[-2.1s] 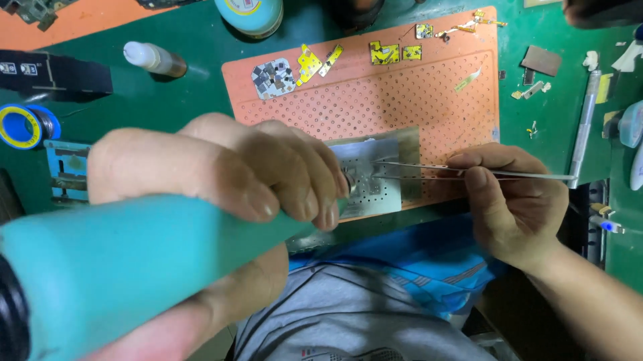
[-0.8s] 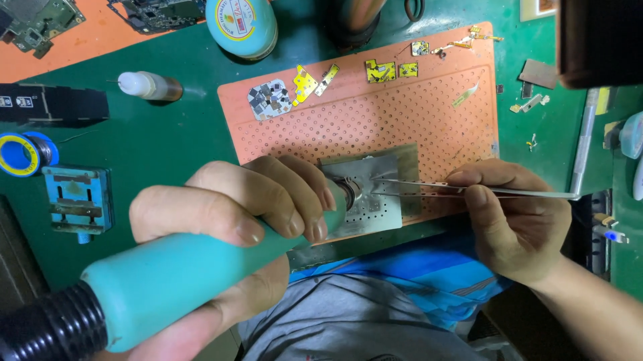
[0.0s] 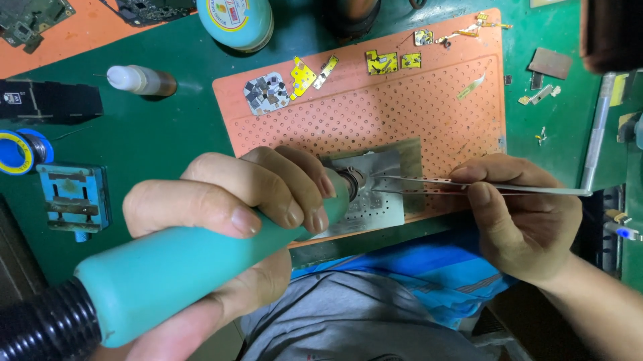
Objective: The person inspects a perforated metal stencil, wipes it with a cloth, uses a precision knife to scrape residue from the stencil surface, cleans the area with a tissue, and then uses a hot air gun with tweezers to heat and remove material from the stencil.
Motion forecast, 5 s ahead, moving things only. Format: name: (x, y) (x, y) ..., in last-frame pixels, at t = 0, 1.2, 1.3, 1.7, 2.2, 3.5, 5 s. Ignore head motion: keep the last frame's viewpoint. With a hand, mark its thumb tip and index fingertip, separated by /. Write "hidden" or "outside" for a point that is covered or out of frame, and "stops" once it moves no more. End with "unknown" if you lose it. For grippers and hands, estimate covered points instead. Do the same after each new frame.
teal hot air gun: (188, 265) (185, 272) (188, 282) (202, 272) (203, 272) (207, 264) (208, 261)

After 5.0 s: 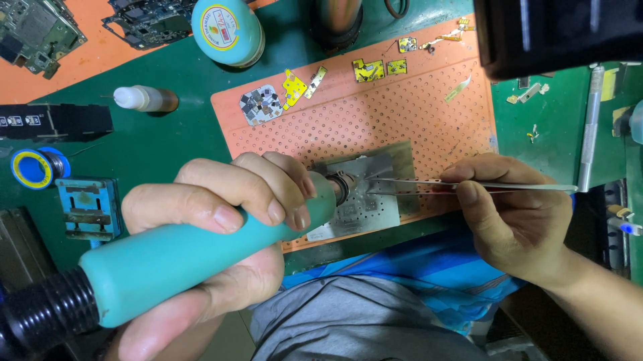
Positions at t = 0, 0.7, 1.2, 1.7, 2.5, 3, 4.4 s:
teal hot air gun: (191, 256) (193, 259) (195, 261) (199, 264) (200, 266) (202, 265) (198, 258)
left hand: (130, 354)/(221, 219) (138, 349)/(226, 225) (147, 346)/(228, 229) (165, 331)/(229, 233) (166, 334)/(235, 239) (170, 338)/(235, 236) (170, 322)/(227, 225)

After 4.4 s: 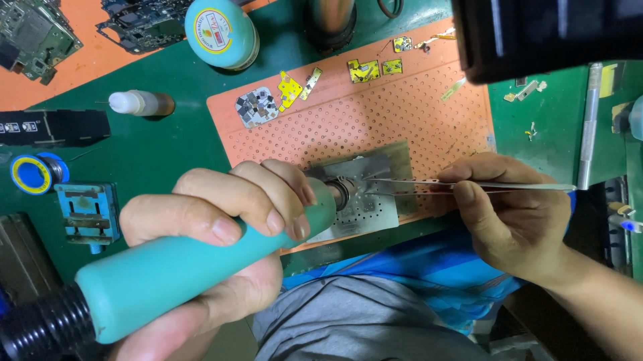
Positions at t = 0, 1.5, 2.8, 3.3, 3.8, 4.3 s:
teal hot air gun: (187, 268) (193, 270) (211, 274) (214, 276) (223, 280) (225, 285)
left hand: (157, 334)/(218, 232) (151, 344)/(218, 241) (179, 350)/(236, 241) (190, 344)/(239, 241) (200, 350)/(247, 244) (209, 353)/(254, 251)

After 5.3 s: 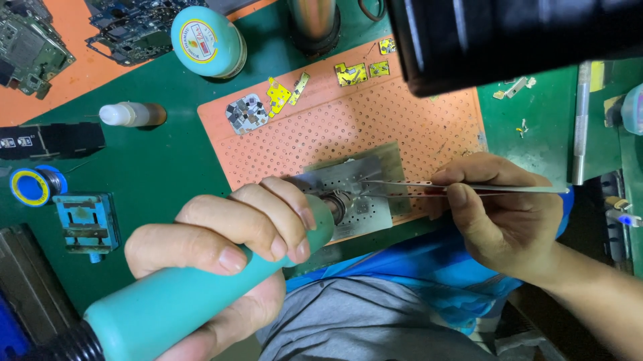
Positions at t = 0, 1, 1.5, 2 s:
teal hot air gun: (191, 298) (191, 300) (180, 306) (196, 304)
left hand: (171, 359)/(224, 263) outside/(223, 268) outside/(219, 278) outside/(228, 268)

